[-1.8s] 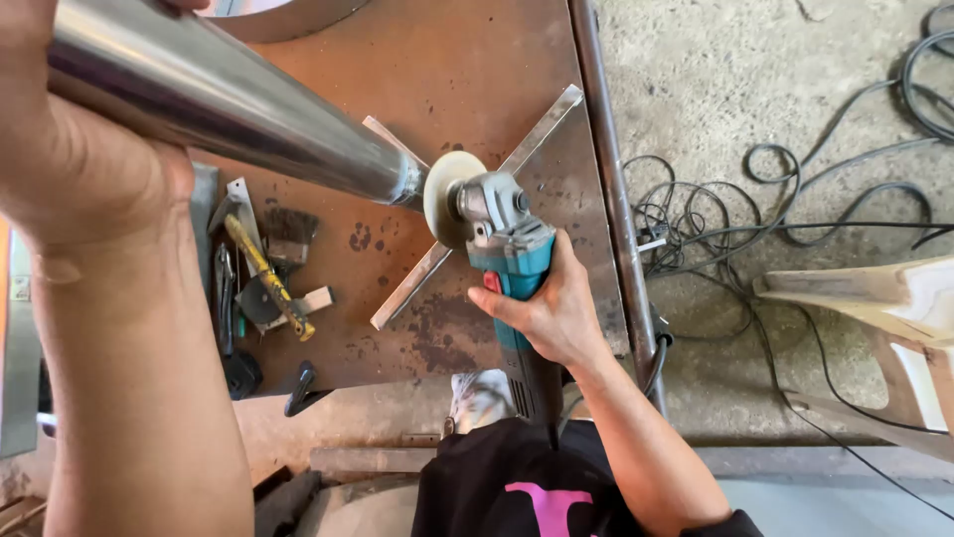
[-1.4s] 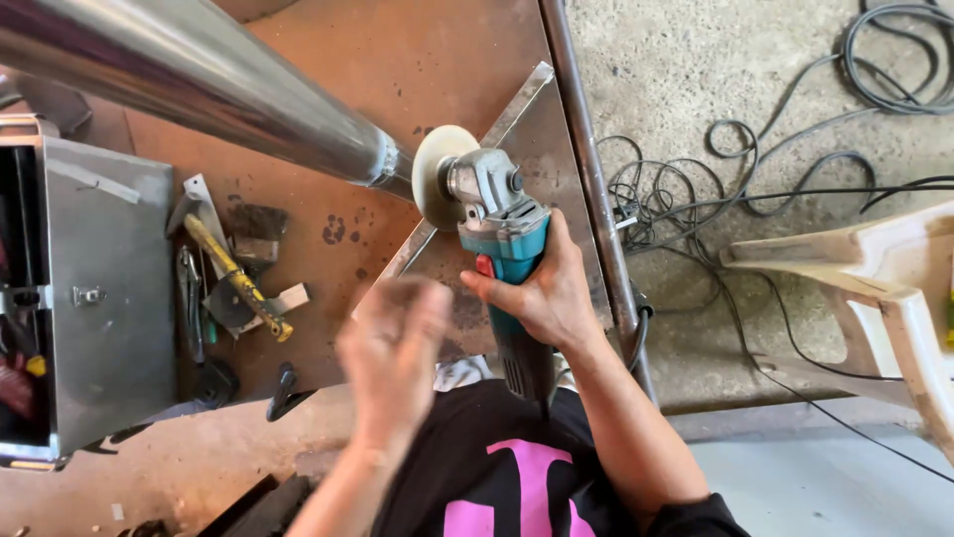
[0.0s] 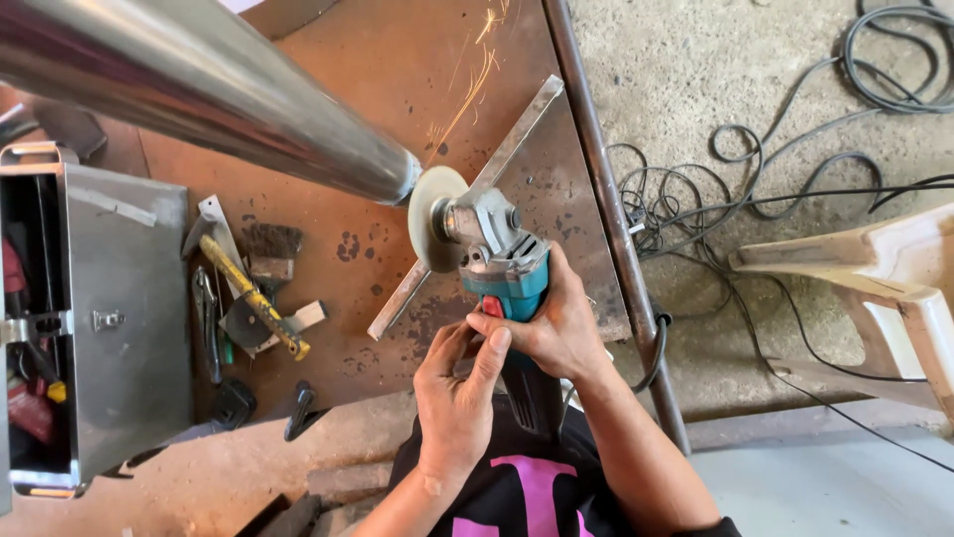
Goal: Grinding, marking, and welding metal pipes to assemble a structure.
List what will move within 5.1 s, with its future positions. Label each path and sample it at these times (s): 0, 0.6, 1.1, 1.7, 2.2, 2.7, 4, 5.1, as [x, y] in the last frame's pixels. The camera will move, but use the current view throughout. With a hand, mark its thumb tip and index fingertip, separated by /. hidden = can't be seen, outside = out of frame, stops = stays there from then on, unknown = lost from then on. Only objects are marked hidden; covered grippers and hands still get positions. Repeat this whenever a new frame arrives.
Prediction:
teal angle grinder: [511, 298] [518, 304] [516, 305] [520, 306] [523, 297] [530, 295] [547, 281] [537, 281]
left hand: [499, 337]/[496, 320] [498, 341]/[499, 326] [490, 343]/[496, 327] [495, 337]/[501, 318] [524, 325]/[508, 296] [529, 323]/[514, 296] [544, 304]/[522, 294] [535, 306]/[521, 286]
right hand: [476, 317]/[509, 267] [477, 318]/[517, 271] [472, 319]/[522, 278] [476, 313]/[532, 265] [480, 311]/[540, 274] [485, 306]/[545, 267] [499, 292]/[553, 259] [492, 295]/[554, 264]

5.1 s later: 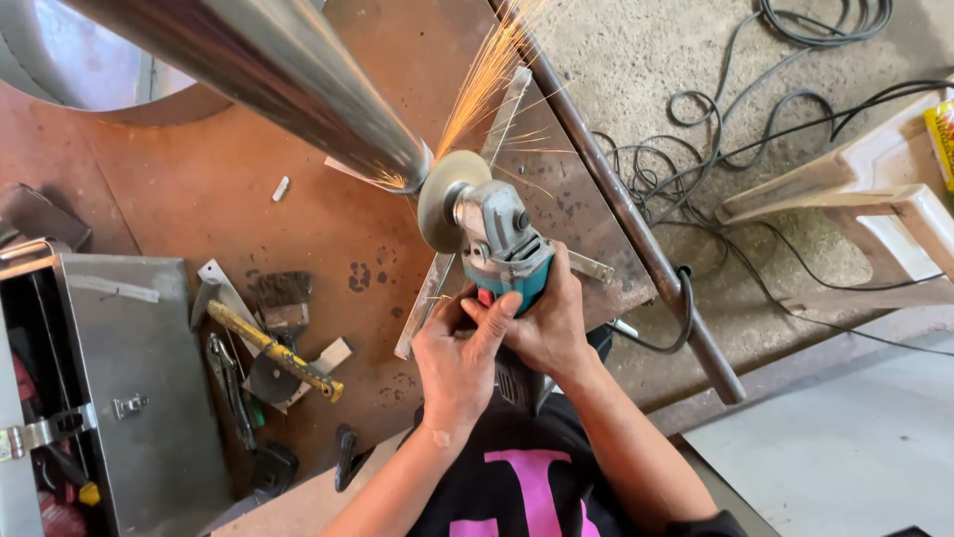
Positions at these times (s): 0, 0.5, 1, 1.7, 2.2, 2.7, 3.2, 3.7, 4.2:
teal angle grinder: [507, 280] [507, 286] [506, 291] [513, 291] [524, 288] [515, 303] [482, 319] stops
steel pipe stand with cross base: [388, 152] [388, 152] [388, 152] [388, 152] [360, 154] [339, 202] [328, 244] stops
left hand: [511, 304]/[494, 290] [509, 306]/[492, 295] [506, 314]/[491, 298] [512, 311]/[496, 292] [347, 178]/[249, 118] [192, 17]/[130, 72] [479, 362]/[459, 329] [477, 362]/[461, 337] [474, 367]/[461, 342]
right hand: [469, 306]/[519, 261] [467, 307]/[519, 258] [467, 316]/[519, 266] [470, 311]/[523, 265] [487, 303]/[529, 266] [477, 320]/[513, 272] [443, 336]/[477, 281] [443, 338]/[478, 284] [444, 343]/[479, 289]

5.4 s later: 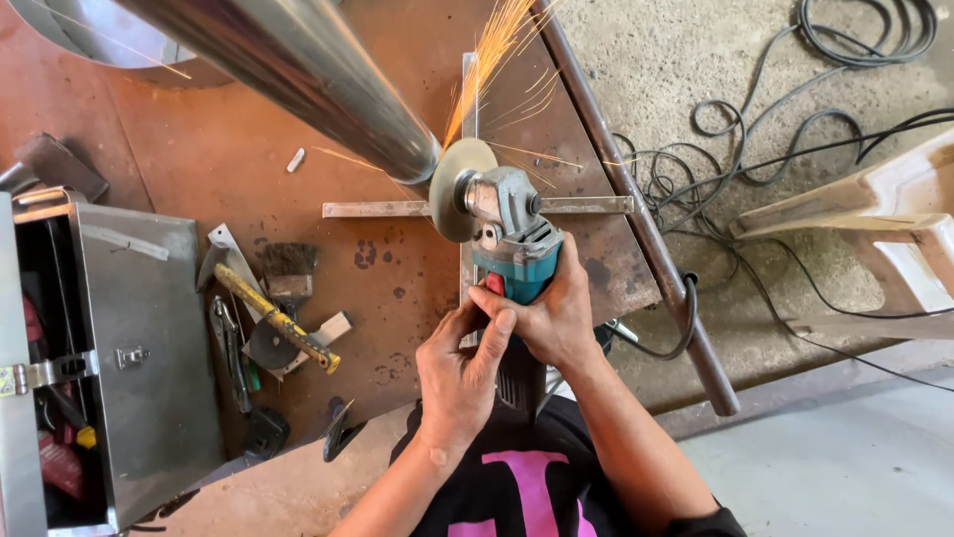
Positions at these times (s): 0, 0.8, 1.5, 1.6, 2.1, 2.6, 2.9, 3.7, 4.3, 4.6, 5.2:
teal angle grinder: [517, 277] [514, 281] [522, 273] [521, 272] [513, 275] [513, 276] [514, 277] [523, 280] [520, 279] [552, 272] [532, 273]
steel pipe stand with cross base: [400, 145] [400, 145] [400, 145] [400, 145] [400, 145] [400, 145] [400, 145] [400, 145] [400, 145] [397, 88] [439, 150]
left hand: [507, 315]/[494, 295] [501, 322]/[491, 296] [505, 312]/[499, 291] [504, 312]/[498, 291] [492, 315]/[494, 300] [492, 314]/[493, 294] [493, 315]/[497, 292] [498, 314]/[502, 288] [497, 306]/[489, 276] outside [435, 275]/[423, 262]
right hand: [478, 289]/[521, 243] [476, 294]/[523, 250] [481, 282]/[531, 239] [481, 283]/[533, 240] [469, 287]/[528, 241] [469, 285]/[530, 234] [471, 286]/[531, 230] [475, 286]/[536, 236] [478, 288]/[540, 239] [513, 275]/[561, 246] [493, 277]/[538, 221]

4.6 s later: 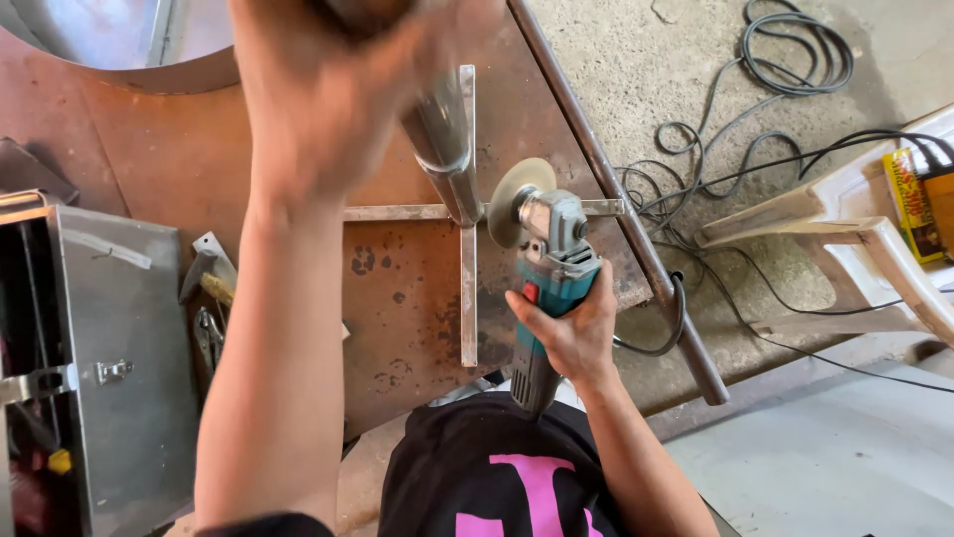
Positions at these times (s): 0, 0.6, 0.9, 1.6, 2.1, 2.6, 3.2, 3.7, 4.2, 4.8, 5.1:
teal angle grinder: [552, 291] [534, 293] [520, 298] [525, 304] [524, 303] [531, 293] [538, 290] [550, 295] [540, 289] [532, 293] [528, 285]
steel pipe stand with cross base: [440, 137] [474, 191] [474, 191] [474, 191] [474, 191] [474, 191] [474, 191] [439, 161] [411, 166] stops
left hand: [429, 42]/[375, 38] [445, 302]/[431, 289] [506, 356]/[483, 315] [517, 358]/[492, 319] [517, 359]/[495, 321] [521, 347]/[498, 309] [506, 314]/[482, 289] [410, 76]/[323, 48] [512, 343]/[492, 306] [519, 348]/[499, 311] [519, 339]/[497, 304]
right hand: [514, 296]/[558, 266] [498, 300]/[535, 244] [488, 314]/[516, 263] [493, 321]/[523, 274] [493, 320]/[526, 272] [497, 308]/[529, 259] [503, 294]/[541, 246] [518, 301]/[548, 247] [506, 300]/[531, 249] [502, 305]/[527, 254] [500, 294]/[522, 244]

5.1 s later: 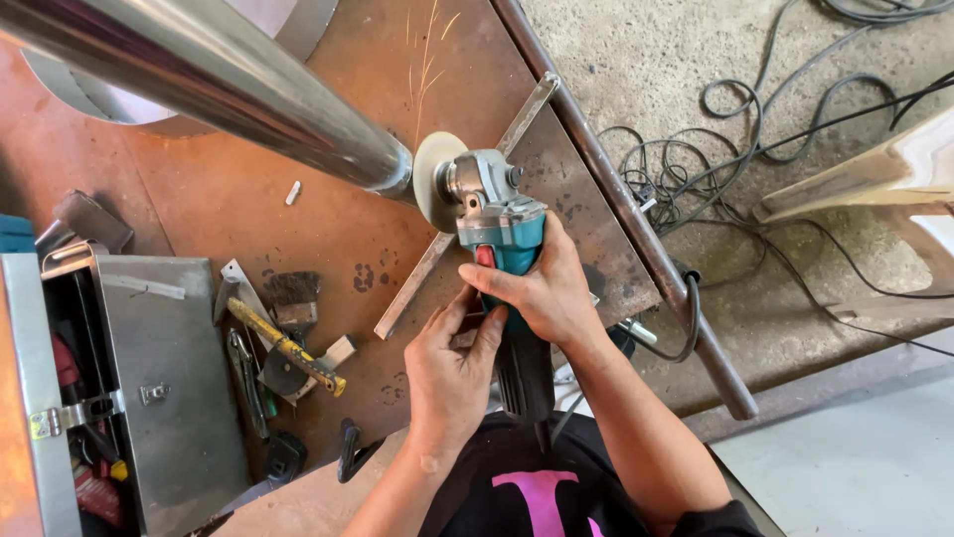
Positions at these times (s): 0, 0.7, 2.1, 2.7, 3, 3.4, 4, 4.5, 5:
teal angle grinder: [507, 261] [507, 259] [389, 347] [326, 360] [329, 357] [366, 356] [368, 357] [337, 362] [277, 354]
steel pipe stand with cross base: [367, 157] [367, 157] [367, 157] [378, 127] [406, 133] [325, 32] [395, 129] [435, 165] [440, 167]
left hand: [500, 317]/[480, 282] [502, 317]/[481, 280] [454, 411]/[435, 362] [383, 386]/[348, 397] [389, 382]/[357, 396] [418, 379]/[382, 395] [415, 371]/[380, 397] [388, 365]/[335, 380] [405, 219]/[356, 171]
right hand: [471, 270]/[501, 218] [470, 272]/[500, 222] [383, 380]/[401, 299] [408, 230]/[431, 163] [410, 208]/[434, 189] [430, 143]/[444, 113] [546, 143]/[542, 116] [576, 163]/[568, 141] [592, 163]/[583, 142]

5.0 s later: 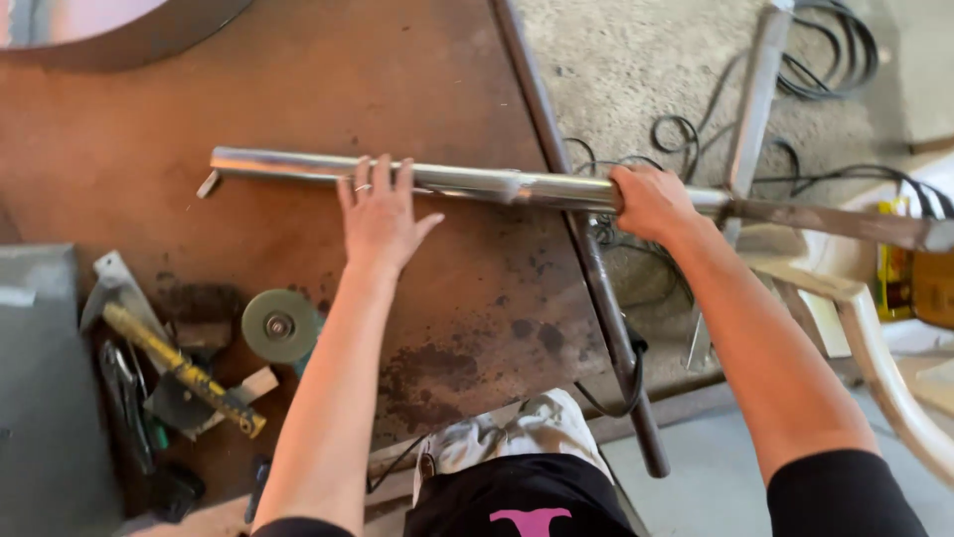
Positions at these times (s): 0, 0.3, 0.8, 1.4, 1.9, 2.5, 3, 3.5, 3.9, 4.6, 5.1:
steel pipe stand with cross base: [504, 186] [496, 183] [456, 165] [485, 148] [472, 135] [477, 189] [464, 210] [465, 203] [475, 203] [474, 203] [477, 210]
thin metal scriber: hidden hidden hidden hidden hidden [258, 313] [340, 302] [443, 249] [505, 217] [506, 214] [513, 226]
left hand: [439, 225]/[398, 164] [414, 179]/[399, 147] [294, 238]/[277, 220] [207, 339]/[194, 359] [246, 336]/[205, 347] [254, 315]/[250, 316] [324, 277]/[328, 274] [433, 226]/[411, 171] [414, 227]/[409, 182] stops
right hand: [618, 210]/[613, 190] [622, 219]/[617, 183] [570, 208]/[572, 160] [575, 210]/[586, 155] [558, 194]/[572, 137] [573, 227]/[583, 180] [548, 238]/[565, 199] [534, 238]/[532, 213] [518, 228]/[520, 225] [517, 225]/[523, 231] [516, 239]/[523, 249]

